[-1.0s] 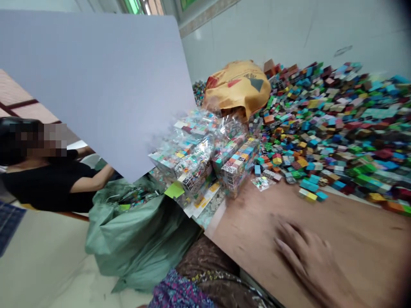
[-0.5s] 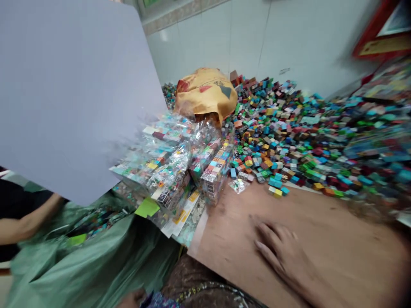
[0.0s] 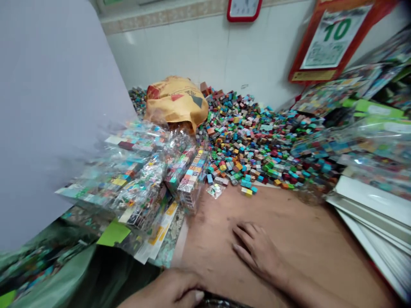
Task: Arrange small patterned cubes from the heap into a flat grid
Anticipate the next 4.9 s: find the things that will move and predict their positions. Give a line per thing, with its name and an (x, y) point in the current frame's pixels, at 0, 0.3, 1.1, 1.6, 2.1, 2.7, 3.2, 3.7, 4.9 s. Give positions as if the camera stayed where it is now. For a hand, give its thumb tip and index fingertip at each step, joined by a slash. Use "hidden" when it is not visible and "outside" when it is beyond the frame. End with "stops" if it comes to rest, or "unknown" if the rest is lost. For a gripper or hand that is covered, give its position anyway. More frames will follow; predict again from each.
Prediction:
small clear plastic packet: (215, 191) (215, 191) (215, 191) (212, 191) (220, 163) hidden hidden hidden hidden
right hand: (236, 243)/(233, 231) (236, 242)/(233, 230) (254, 197)/(252, 201) (215, 190)/(215, 184) (222, 166)/(222, 163) (204, 157)/(201, 155) (252, 148)/(248, 142) (278, 152)/(279, 154) (259, 151)/(260, 149)

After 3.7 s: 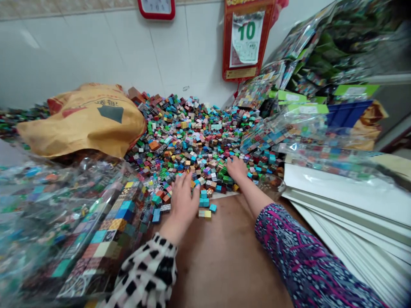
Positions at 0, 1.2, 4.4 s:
bunch of small patterned cubes: (207, 180) (207, 180) (218, 242)
right hand: (229, 158)/(231, 158) (210, 162)/(212, 158) (226, 159)/(226, 157)

